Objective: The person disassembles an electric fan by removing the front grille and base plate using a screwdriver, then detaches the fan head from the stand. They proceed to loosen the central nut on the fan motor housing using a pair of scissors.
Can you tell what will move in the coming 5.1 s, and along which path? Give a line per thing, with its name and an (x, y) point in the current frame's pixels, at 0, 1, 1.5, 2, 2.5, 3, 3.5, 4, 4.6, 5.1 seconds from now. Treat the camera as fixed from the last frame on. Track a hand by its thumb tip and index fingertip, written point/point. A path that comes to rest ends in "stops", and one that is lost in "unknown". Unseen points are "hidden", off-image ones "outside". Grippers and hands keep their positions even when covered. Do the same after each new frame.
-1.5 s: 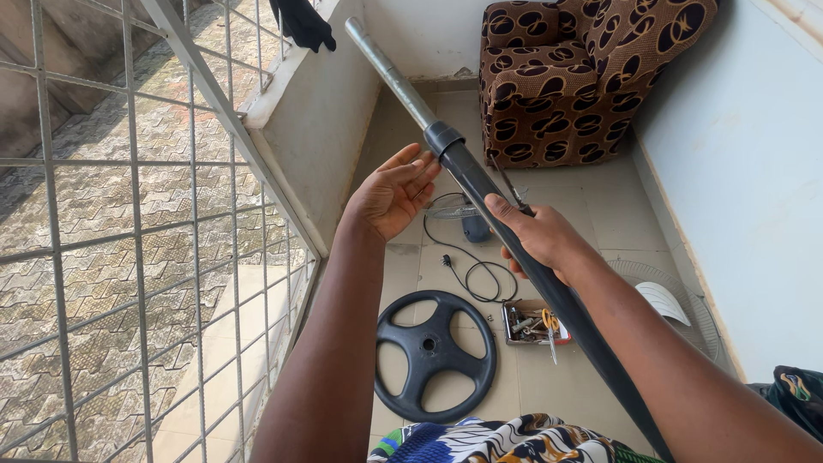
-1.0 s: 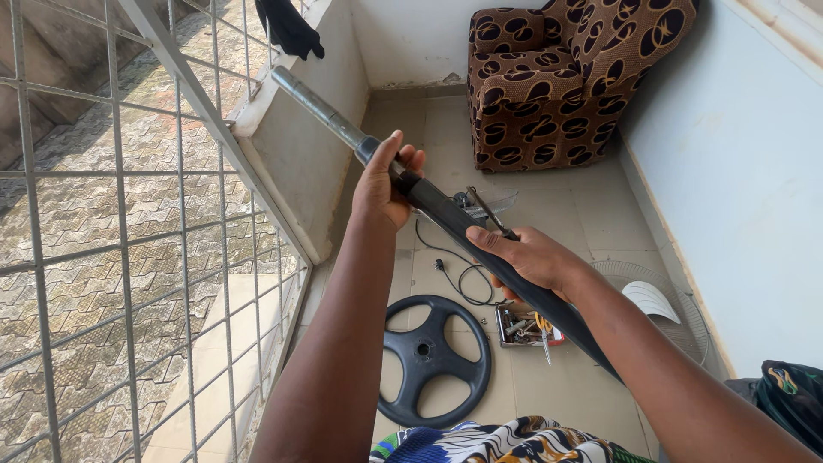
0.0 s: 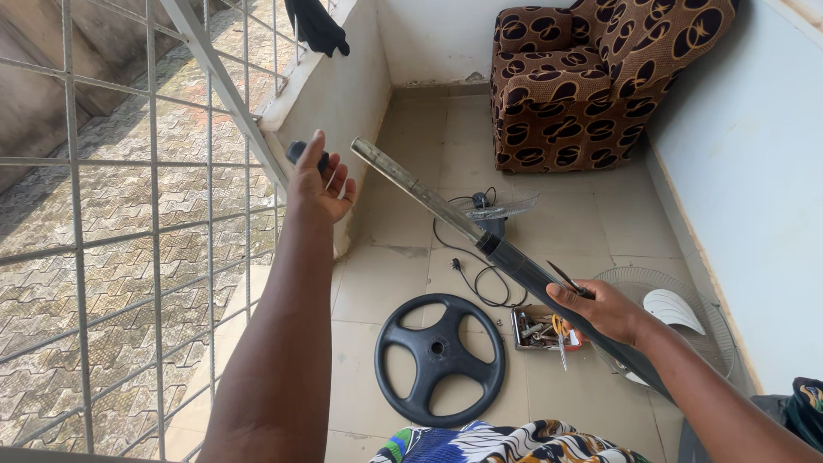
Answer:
telescopic fan stand pole: (534, 278) (515, 274) (563, 311) (607, 345) (603, 339) (559, 342) (550, 337) (581, 327) (585, 295) (581, 294)
black plastic locking collar: (304, 154) (499, 212) (567, 242) (645, 297) (644, 322) (597, 348) (591, 337) (600, 333) stops
thin dark screwdriver: (576, 287) (526, 246) (570, 227) (673, 297) (662, 343) (604, 380) (601, 358) (600, 322) (610, 319) (595, 307)
left hand: (322, 136)/(325, 156) (480, 196)/(496, 210) (552, 225)/(548, 255) (609, 290)/(595, 273) (602, 306)/(594, 291) (558, 315)/(556, 308) (551, 321)/(551, 315) (587, 306)/(580, 304) (589, 260)/(582, 259) (591, 259)/(585, 263)
right hand: (549, 289)/(561, 315) (504, 239)/(510, 276) (559, 251)/(564, 237) (651, 299)/(647, 307) (644, 323)/(644, 335) (597, 348)/(596, 359) (592, 341)/(593, 355) (594, 318)/(580, 320) (610, 317)/(584, 320) (578, 310)/(573, 316)

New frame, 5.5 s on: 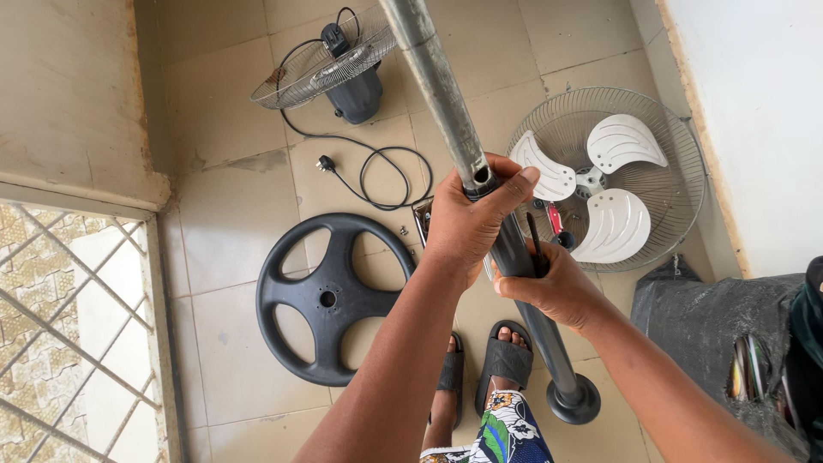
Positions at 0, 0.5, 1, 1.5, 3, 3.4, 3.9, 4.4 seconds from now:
telescopic fan stand pole: (505, 242) (486, 254) (479, 275) (475, 278) (491, 279) (484, 274) (518, 274) (513, 263)
thin dark screwdriver: (539, 255) (528, 265) (527, 283) (520, 287) (546, 301) (553, 298) (580, 316) (565, 288)
left hand: (535, 178)/(521, 177) (454, 126)/(453, 135) (388, 119)/(400, 155) (383, 143)/(392, 172) (429, 143)/(434, 174) (418, 128)/(423, 163) (428, 94)/(450, 120) (465, 103)/(463, 148)
right hand: (501, 286)/(501, 275) (484, 293)/(488, 292) (482, 335)/(489, 314) (484, 335)/(495, 311) (501, 343)/(517, 325) (505, 347)/(508, 328) (569, 336)/(498, 314) (546, 306)/(489, 294)

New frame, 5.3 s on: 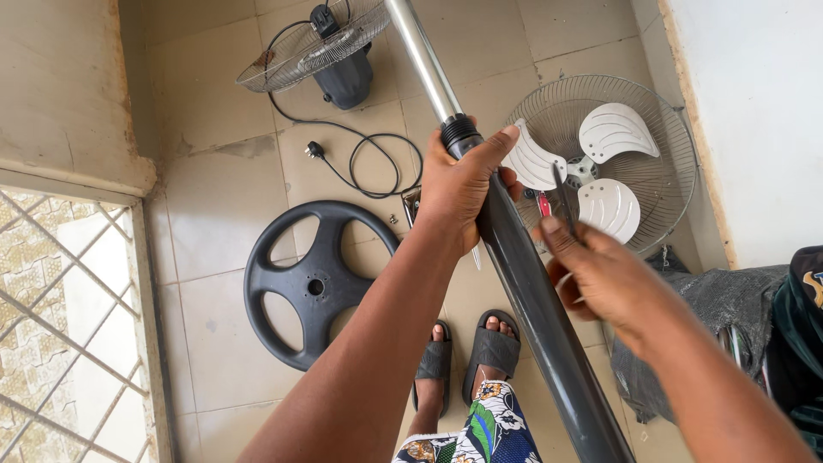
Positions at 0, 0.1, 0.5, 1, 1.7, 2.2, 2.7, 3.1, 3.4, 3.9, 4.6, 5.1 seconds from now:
telescopic fan stand pole: (509, 244) (501, 244) (457, 229) (420, 239) (443, 227) (399, 251) (417, 232) (432, 221) (453, 206) (470, 200) (471, 227) (467, 223)
thin dark screwdriver: (567, 216) (566, 218) (505, 140) (497, 136) (491, 158) (472, 144) (463, 160) (477, 159) (520, 152) (490, 176) (510, 219) (502, 224)
left hand: (512, 132)/(473, 130) (509, 137)/(462, 122) (486, 120)/(440, 80) (469, 136)/(444, 75) (467, 129)/(436, 62) (443, 149)/(431, 83) (439, 137)/(412, 80) (448, 130)/(419, 72) (468, 106)/(427, 48) (364, 26)/(392, 49) (410, 79)/(420, 116) (403, 88)/(429, 118)
right hand: (551, 220)/(535, 262) (566, 201)/(553, 230) (524, 153)/(513, 130) (515, 146)/(506, 130) (483, 147)/(476, 191) (477, 144)/(485, 190) (460, 150)/(464, 192) (467, 143)/(461, 182) (474, 151)/(484, 157) (462, 212)/(462, 206) (461, 254)/(475, 238) (483, 256)/(465, 241)

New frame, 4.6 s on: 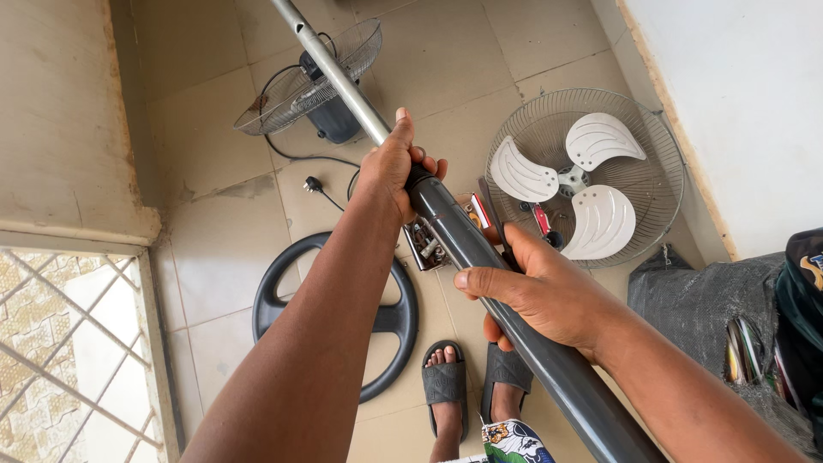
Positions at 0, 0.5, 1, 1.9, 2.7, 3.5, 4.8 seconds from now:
telescopic fan stand pole: (465, 244) (462, 241) (473, 253) (464, 268) (491, 248) (453, 220) (165, 212)
thin dark screwdriver: (500, 234) (494, 240) (514, 256) hidden (528, 245) (661, 318) hidden
left hand: (398, 109)/(410, 141) (392, 118)/(419, 143) (434, 159)/(443, 181) (415, 124)/(421, 157) (425, 141)/(449, 167) (443, 144)/(421, 140) (171, 80)/(199, 35)
right hand: (455, 272)/(469, 255) (476, 272)/(461, 258) (469, 264)/(483, 257) (478, 343)/(471, 339) (513, 264)/(498, 263) (664, 300)/(594, 237) unknown

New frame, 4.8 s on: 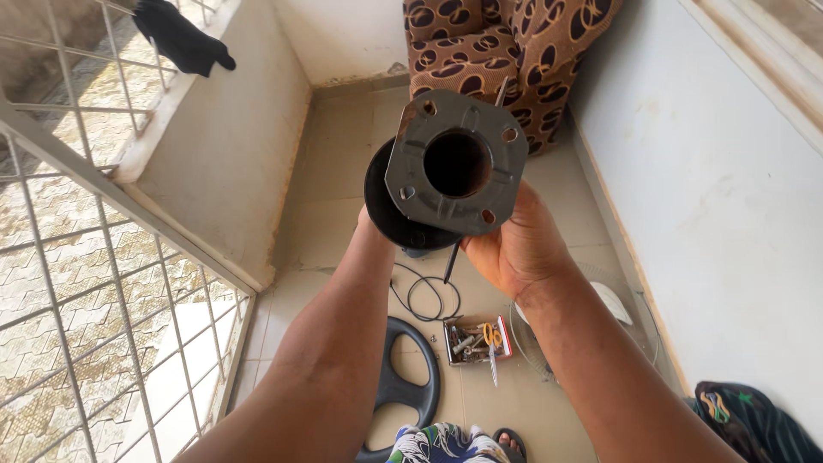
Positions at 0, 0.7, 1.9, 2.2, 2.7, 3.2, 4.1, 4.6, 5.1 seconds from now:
telescopic fan stand pole: (444, 180) (378, 205) (326, 231) (331, 228) (406, 221) (465, 213) (551, 231) (607, 240) (572, 269)
thin dark screwdriver: (463, 231) (552, 145) (614, 204) (625, 216) (543, 230) (514, 245) (597, 280) (626, 292) hidden
left hand: (407, 157)/(421, 146) (329, 222)/(332, 221) (340, 204)/(328, 225) (359, 201)/(341, 220) (438, 209)/(422, 213) (479, 213)/(475, 214) (526, 243)/(518, 235) (551, 280)/(551, 277) (541, 292)/(540, 291)
right hand: (485, 165)/(464, 149) (486, 170)/(531, 103) (573, 186)/(581, 195) (590, 207)/(609, 199) (518, 247)/(532, 226) (492, 293)/(515, 252) (582, 314)/(600, 333) (601, 294)/(614, 315) (563, 310)/(571, 324)

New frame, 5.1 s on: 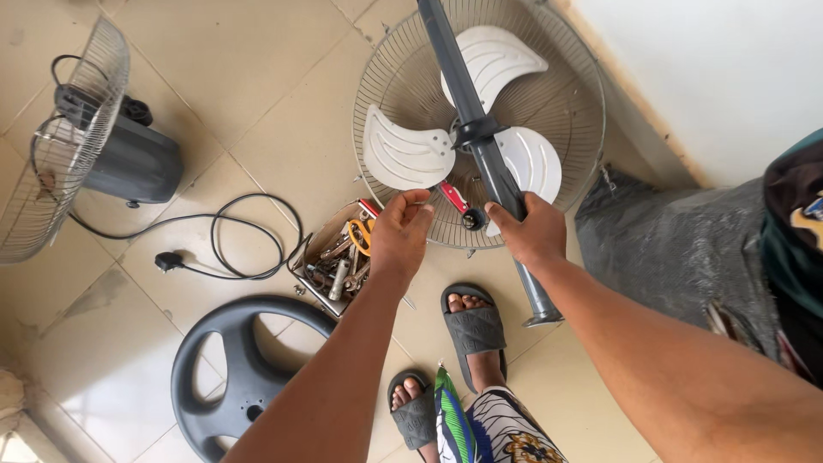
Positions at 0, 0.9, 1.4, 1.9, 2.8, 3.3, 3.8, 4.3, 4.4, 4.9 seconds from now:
telescopic fan stand pole: (465, 103) (459, 90) (417, 128) (417, 128) (417, 128) (417, 128) (417, 128) (417, 128) (417, 128) hidden
thin dark screwdriver: hidden hidden (326, 294) (257, 389) (282, 336) (236, 342) (167, 443) outside outside (195, 433)
round four-spoke fan base: (257, 399) (257, 399) (257, 399) (257, 399) (247, 361) (210, 379) outside outside outside outside
left hand: (428, 210)/(425, 199) (402, 229)/(401, 221) (259, 365)/(261, 352) outside (258, 431)/(263, 421) (237, 440)/(245, 429) outside outside outside outside
right hand: (485, 208)/(508, 223) (482, 204)/(493, 189) (320, 304)/(315, 285) (258, 418)/(265, 408) (282, 346)/(278, 324) (219, 352)/(238, 350) (139, 458)/(156, 461) outside outside (170, 444)/(181, 434)

